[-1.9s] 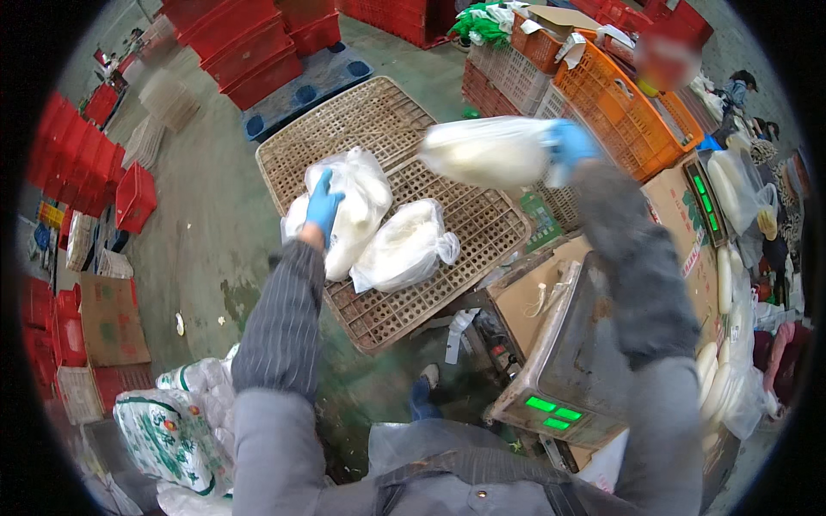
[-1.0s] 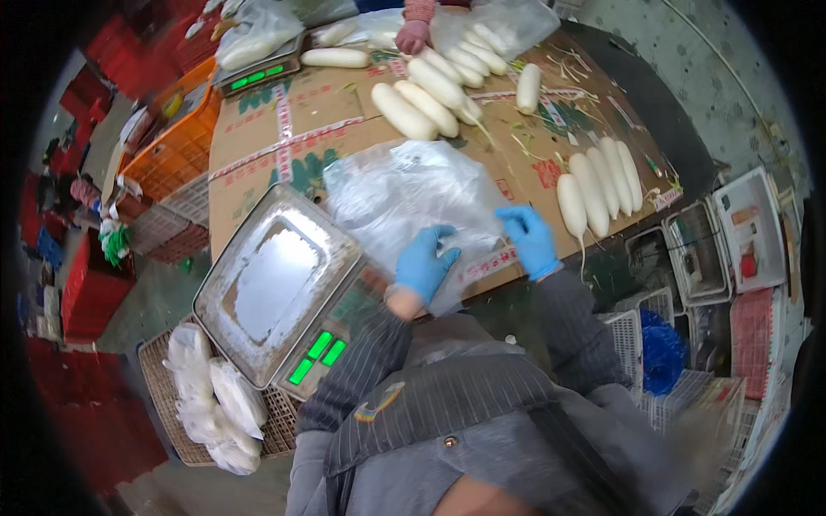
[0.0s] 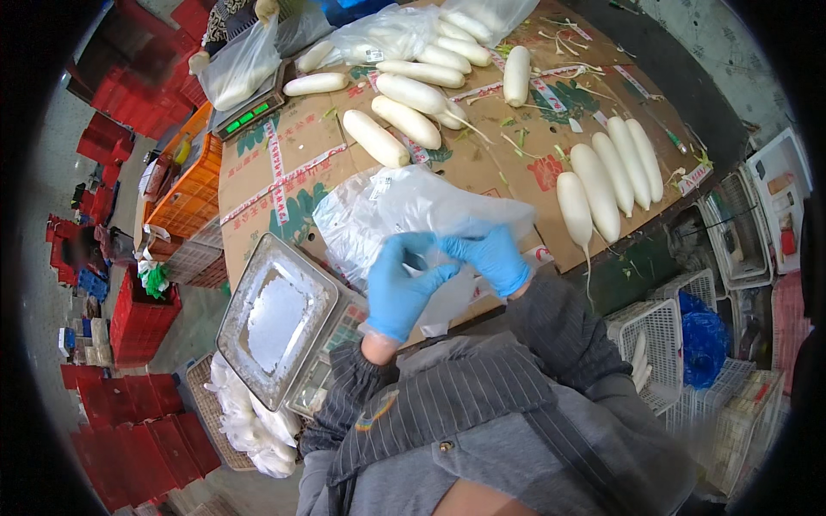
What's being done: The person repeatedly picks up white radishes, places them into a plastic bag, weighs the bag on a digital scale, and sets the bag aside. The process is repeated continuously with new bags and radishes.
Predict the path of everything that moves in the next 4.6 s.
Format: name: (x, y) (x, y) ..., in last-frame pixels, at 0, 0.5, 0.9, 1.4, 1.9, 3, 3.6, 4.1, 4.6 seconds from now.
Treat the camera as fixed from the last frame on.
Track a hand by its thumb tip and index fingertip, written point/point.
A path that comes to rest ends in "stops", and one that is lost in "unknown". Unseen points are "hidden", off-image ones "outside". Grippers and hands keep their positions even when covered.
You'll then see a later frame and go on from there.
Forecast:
clear plastic bag: (445, 226) (443, 260) (435, 261) (475, 250) (450, 255) (435, 245) (432, 254) (226, 297) (237, 368)
thick white radish: (595, 192) (595, 192) (595, 190) (622, 171) (455, 261) (453, 259) (421, 274) (301, 293) (236, 336)
white radish with long root: (574, 208) (574, 208) (574, 208) (574, 208) (574, 208) (445, 225) (422, 239) (273, 260) (216, 328)
long white radish: (614, 173) (614, 173) (614, 173) (614, 173) (614, 173) hidden (434, 266) (265, 298) (252, 353)
left hand: (446, 267)/(429, 249) (440, 296)/(419, 194) (331, 310)/(333, 270) (378, 246)/(399, 224) (335, 255)/(339, 225) (339, 264)/(329, 217) (369, 267)/(360, 203) (84, 396)/(67, 360) (197, 430)/(185, 402)
right hand: (444, 243)/(439, 237) (499, 263)/(494, 263) (608, 209)/(622, 201) (632, 199)/(609, 187) (503, 254)/(493, 239) (521, 200)/(513, 167) (458, 279)/(436, 231) (373, 280)/(316, 188) (317, 301)/(254, 269)

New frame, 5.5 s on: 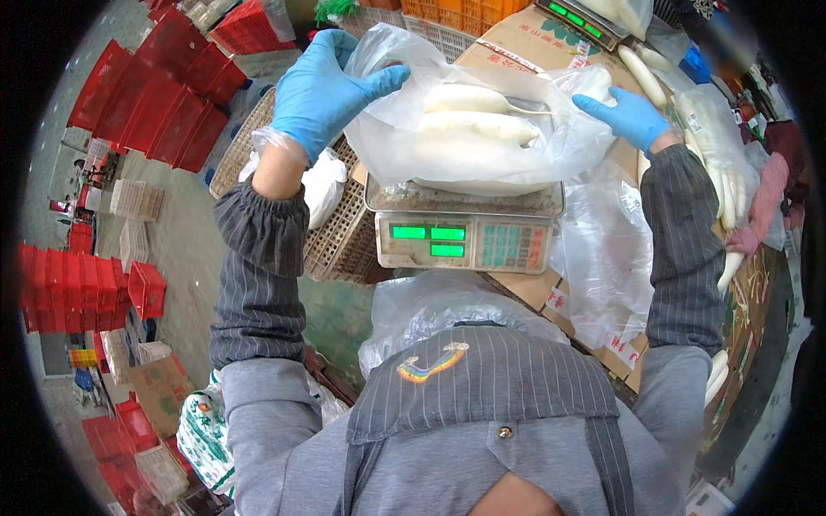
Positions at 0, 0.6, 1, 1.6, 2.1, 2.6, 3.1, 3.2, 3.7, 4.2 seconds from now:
clear plastic bag: (467, 129) (522, 111) (512, 136) (492, 147) (485, 146) (377, 55) (262, 158) (266, 169) (280, 180) (280, 180)
tied bag of white radishes: (583, 88) (583, 88) (583, 88) (583, 88) (583, 88) (591, 82) (334, 83) (306, 128) (311, 135) (311, 135)
left hand: (398, 77)/(350, 42) (539, 50)/(556, 49) (525, 95)/(530, 65) (559, 89)/(581, 83) (501, 118)/(517, 78) (352, 22)/(353, 21) (249, 148)/(251, 148) (265, 173)/(263, 163) (276, 161)/(264, 141) (601, 275)/(606, 263)
right hand: (578, 104)/(608, 88) (574, 54)/(551, 13) (559, 115)/(549, 103) (584, 110)/(574, 50) (593, 112)/(594, 85) (601, 36)/(598, 41) (331, 31)/(329, 37) (312, 91)/(309, 96) (534, 49)/(519, 29) (638, 301)/(645, 289)

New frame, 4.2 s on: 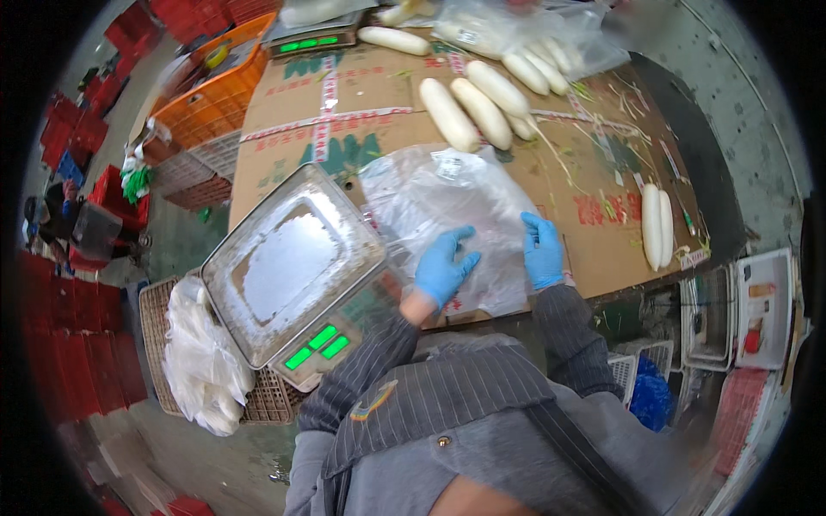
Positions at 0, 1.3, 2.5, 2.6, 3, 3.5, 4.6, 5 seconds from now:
long white radish: (652, 226) (652, 226) (515, 279) (510, 286) (508, 271) (468, 250) (455, 271) (470, 253)
long white radish: (665, 228) (665, 228) (665, 228) (660, 208) (693, 207) (539, 245) (529, 275) (536, 270)
plump white radish: (481, 114) (481, 114) (481, 114) (481, 114) (481, 114) (481, 114) (529, 244) (552, 257)
clear plastic bag: (458, 226) (537, 262) (530, 257) (528, 265) (545, 245) (511, 234) (488, 271) (517, 265)
left hand: (471, 253)/(469, 238) (519, 209)/(544, 172) (486, 248)/(467, 211) (491, 266)/(463, 221) (515, 273)/(497, 217) (456, 314)/(455, 254) (434, 282)/(426, 264) (460, 284)/(454, 257)
right hand: (529, 233)/(527, 219) (615, 242)/(602, 239) (644, 199)/(647, 189) (648, 220)/(671, 208) (665, 225)/(648, 186) (548, 171)/(539, 171) (555, 273)/(526, 234) (585, 222)/(585, 213)

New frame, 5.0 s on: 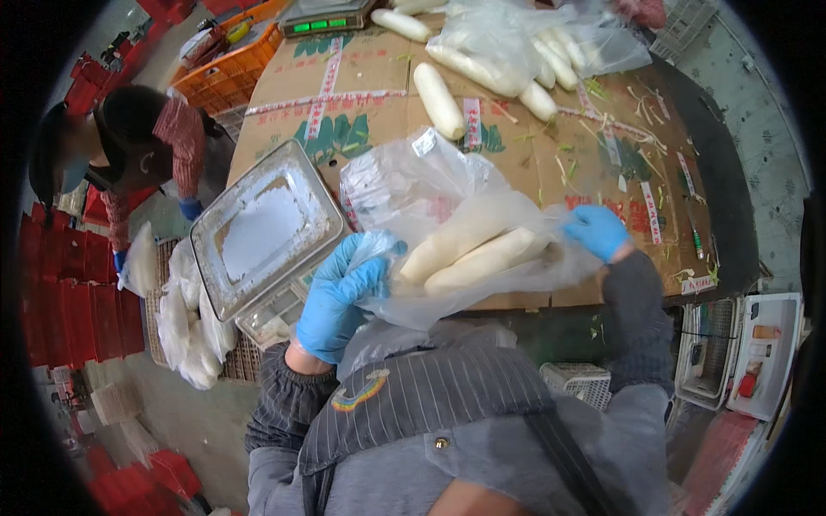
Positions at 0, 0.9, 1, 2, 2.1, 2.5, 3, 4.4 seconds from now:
long white radish: (452, 241) (167, 281) (163, 289) hidden hidden hidden hidden hidden
long white radish: (480, 262) (170, 309) (168, 312) hidden hidden hidden hidden hidden
plump white radish: (514, 252) (232, 225) (228, 225) hidden hidden hidden hidden hidden
clear plastic bag: (471, 255) (191, 240) (190, 246) (219, 280) (218, 275) (244, 229) (229, 244) hidden
clear plastic bag: (413, 181) (413, 181) (413, 181) (413, 181) (413, 181) (413, 181) (413, 181) (392, 151)
left hand: (380, 264)/(385, 237) (129, 270)/(124, 246) (130, 278)/(114, 258) (162, 277)/(165, 250) (177, 294)/(167, 262) (176, 258)/(181, 246) (188, 239)/(179, 212) (263, 442)/(264, 438)
right hand: (562, 219)/(564, 209) (248, 88)/(244, 68) (251, 92)/(248, 77) (148, 258)/(135, 254) (161, 273)/(147, 262) (270, 198)/(242, 178) (255, 248)/(254, 242) (436, 88)/(438, 94)

